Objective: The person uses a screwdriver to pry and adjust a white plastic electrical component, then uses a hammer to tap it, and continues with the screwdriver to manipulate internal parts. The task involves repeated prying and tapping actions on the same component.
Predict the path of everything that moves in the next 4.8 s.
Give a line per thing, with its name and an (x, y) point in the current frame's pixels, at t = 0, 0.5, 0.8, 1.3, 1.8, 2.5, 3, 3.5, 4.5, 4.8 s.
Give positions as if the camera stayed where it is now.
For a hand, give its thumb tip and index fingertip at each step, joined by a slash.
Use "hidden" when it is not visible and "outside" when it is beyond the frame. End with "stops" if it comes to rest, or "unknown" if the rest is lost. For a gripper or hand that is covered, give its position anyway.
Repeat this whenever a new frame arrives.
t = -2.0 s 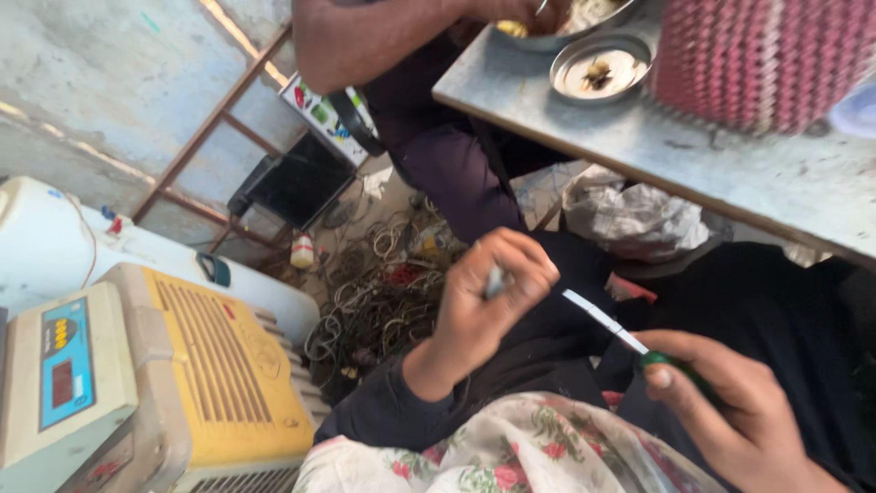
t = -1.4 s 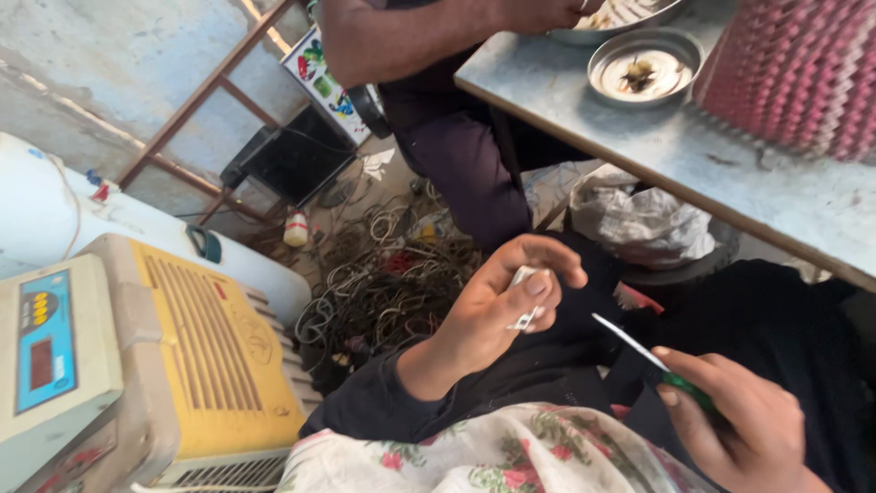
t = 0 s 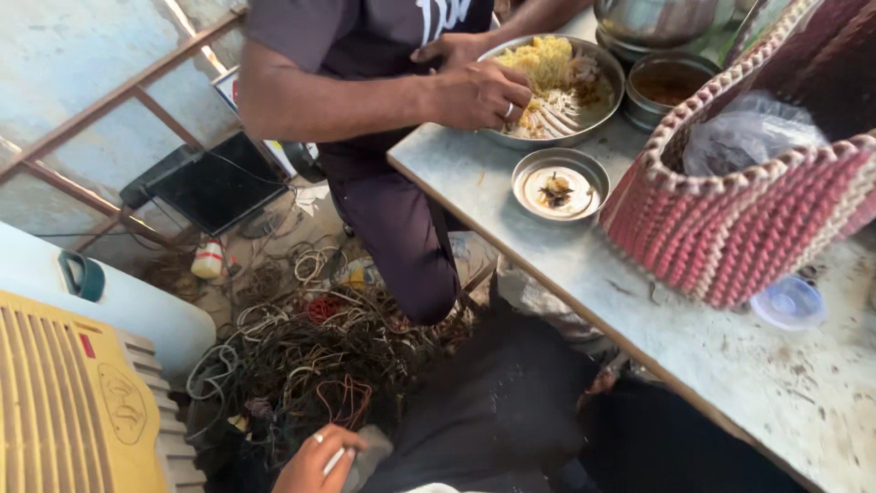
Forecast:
white plastic electrical switch: (334, 460) (360, 454) (380, 449) outside outside outside outside outside outside outside
left hand: (347, 451)/(358, 446) (348, 454)/(360, 447) (397, 449)/(408, 429) outside/(456, 469) outside outside outside outside outside outside

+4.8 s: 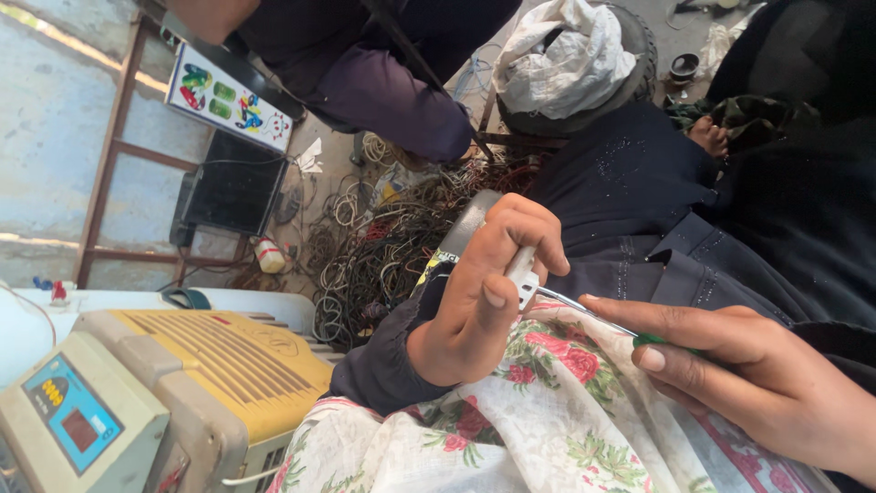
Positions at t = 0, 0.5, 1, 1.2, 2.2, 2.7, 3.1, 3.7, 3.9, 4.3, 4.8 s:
white plastic electrical switch: (521, 278) (514, 284) (490, 275) (491, 276) (473, 296) (454, 307) (452, 308) (449, 311) (452, 309) (448, 309) (419, 309)
small green-handled screwdriver: (637, 336) (629, 345) (628, 354) (622, 354) (598, 339) (583, 324) (574, 310) (559, 303) (549, 303) (548, 282) (548, 293)
left hand: (490, 288)/(553, 266) (471, 272)/(538, 264) (450, 220)/(496, 260) (444, 224)/(495, 260) (440, 336)/(500, 255) (422, 363)/(478, 267) (430, 364)/(471, 270) (437, 345)/(473, 282) (440, 331)/(473, 288) (432, 324)/(465, 282) (356, 308)/(421, 287)
right hand: (650, 356)/(604, 314) (639, 373)/(595, 318) (651, 394)/(595, 322) (648, 395)/(591, 323) (626, 372)/(562, 319) (615, 353)/(544, 315) (600, 331)/(536, 305) (579, 319)/(519, 302) (581, 327)/(511, 294) (572, 306)/(511, 291) (585, 321)/(521, 280)

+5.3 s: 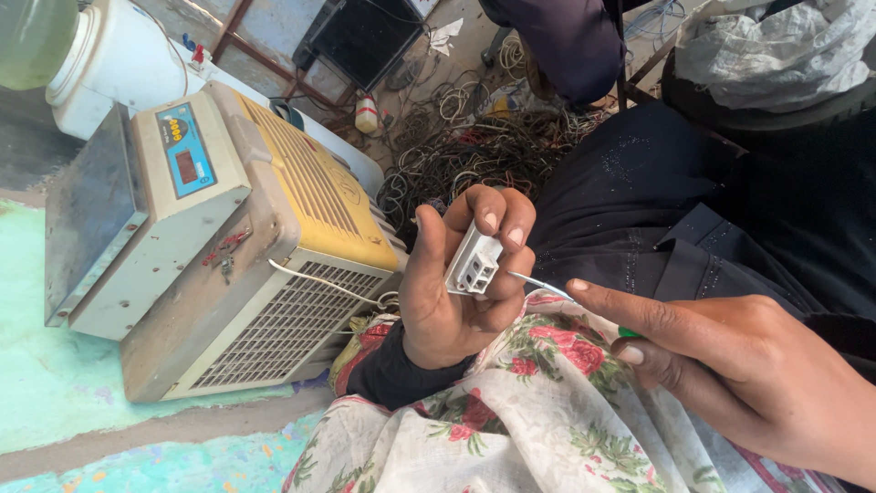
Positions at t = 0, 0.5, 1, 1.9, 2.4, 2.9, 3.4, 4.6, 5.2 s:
white plastic electrical switch: (474, 260) (484, 268) (508, 268) (524, 282) (499, 269) (494, 273) (497, 274) (502, 266) (514, 274)
small green-handled screwdriver: (612, 322) (615, 326) (618, 320) (635, 314) (634, 306) (634, 319) (634, 325) (769, 422) (663, 327)
left hand: (416, 205)/(484, 238) (423, 211)/(495, 244) (422, 214)/(518, 237) (503, 248)/(533, 254) (448, 253)/(507, 243) (410, 264)/(505, 252) (408, 268)/(511, 248) (414, 243)/(524, 247) (441, 268)/(542, 246)
right hand: (637, 368)/(591, 289) (641, 369)/(587, 296) (645, 368)/(592, 288) (651, 343)/(600, 291) (651, 340)/(609, 278) (647, 357)/(604, 291) (652, 361)/(612, 296) (789, 488)/(723, 477) (683, 366)/(645, 304)

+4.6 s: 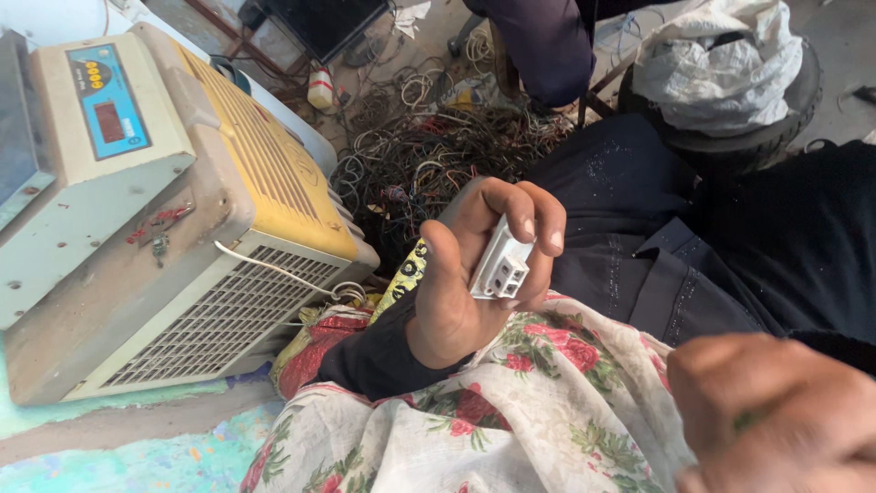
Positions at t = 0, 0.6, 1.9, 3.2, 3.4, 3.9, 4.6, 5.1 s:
white plastic electrical switch: (501, 260) (510, 270) (521, 275) (518, 241) (522, 233) (535, 222) (528, 253) (540, 254)
small green-handled screwdriver: (746, 420) (633, 327) (627, 324) (599, 277) (605, 268) (644, 272) (687, 285) (654, 325)
left hand: (411, 229)/(521, 242) (440, 259)/(536, 242) (491, 310)/(545, 245) (521, 242)/(536, 233) (529, 238)/(542, 228) (548, 229)/(564, 215) (500, 216)/(550, 220) (488, 194)/(559, 237)
right hand: (765, 481)/(701, 471) (648, 365)/(619, 305) (631, 353)/(603, 302) (600, 304)/(586, 254) (610, 292)/(599, 248) (652, 294)/(634, 250) (697, 313)/(700, 271) (667, 364)/(662, 301)

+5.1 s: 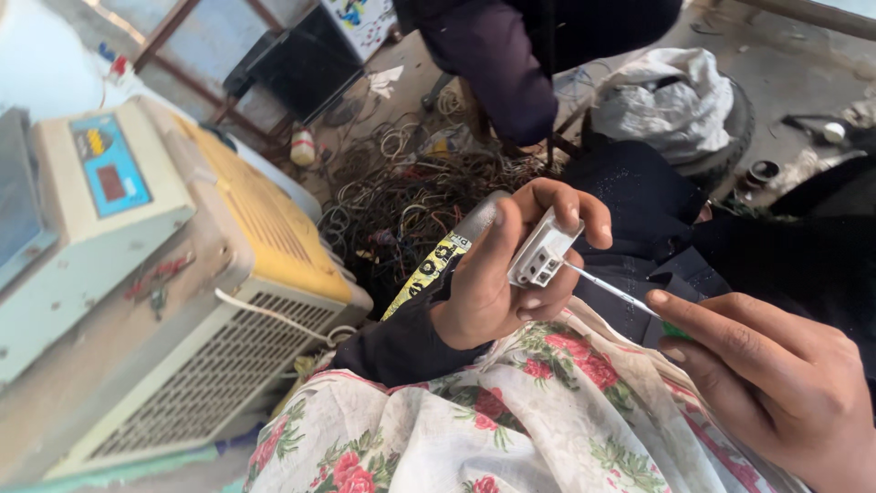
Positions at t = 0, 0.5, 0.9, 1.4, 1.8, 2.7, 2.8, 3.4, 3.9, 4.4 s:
white plastic electrical switch: (545, 249) (529, 243) (531, 247) (520, 257) (532, 254) (564, 220) (569, 222) (585, 219) (638, 287) (572, 231)
small green-handled screwdriver: (656, 316) (628, 342) (618, 357) (612, 352) (621, 343) (642, 268) (646, 267) (685, 265) (700, 277) (663, 299)
left hand: (492, 198)/(559, 234) (465, 194)/(545, 225) (457, 199)/(550, 226) (459, 261)/(542, 228) (512, 294)/(555, 232) (586, 264)/(571, 176) (589, 263)/(576, 178) (566, 221)/(616, 165) (632, 314)/(672, 239) (552, 240)/(583, 206)
right hand: (674, 354)/(660, 292) (640, 381)/(636, 315) (632, 396)/(624, 338) (625, 390)/(615, 332) (632, 376)/(618, 320) (646, 298)/(648, 260) (649, 295)/(656, 260) (693, 296)/(690, 258) (669, 316)/(696, 269) (652, 333)/(642, 296)

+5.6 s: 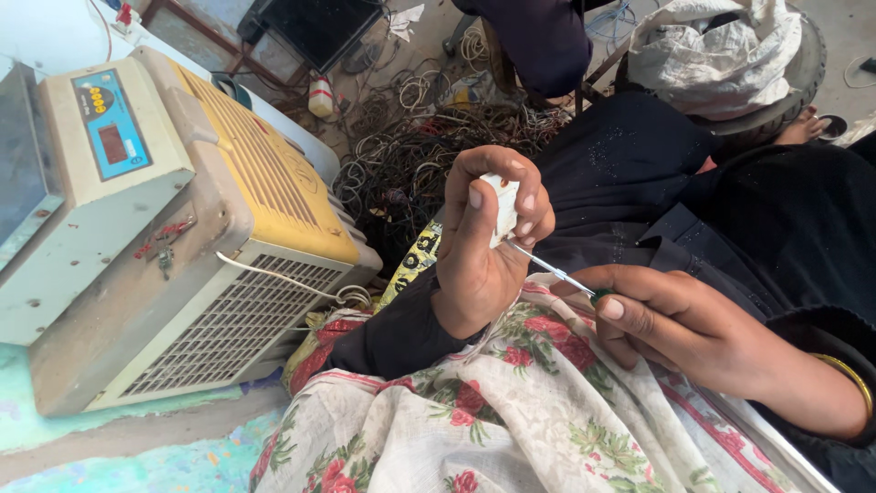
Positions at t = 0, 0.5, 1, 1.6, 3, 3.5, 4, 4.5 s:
white plastic electrical switch: (500, 210) (519, 204) (560, 188) (565, 191) (642, 252) (634, 257) (632, 258) (655, 227)
small green-handled screwdriver: (590, 293) (604, 297) (621, 285) (648, 275) (710, 271) (692, 279) (702, 259) (715, 249)
left hand: (472, 184)/(514, 180) (507, 202)/(540, 188) (561, 192)/(581, 180) (550, 187)/(587, 138) (641, 287)/(672, 227) (636, 286)/(663, 232) (640, 290)/(666, 246) (642, 260)/(675, 226)
right hand: (609, 301)/(561, 283) (623, 296)/(573, 291) (632, 331)/(607, 254) (640, 303)/(634, 253) (675, 272)/(710, 251) (676, 282)/(691, 258) (681, 277)/(693, 259) (678, 265)/(699, 252)

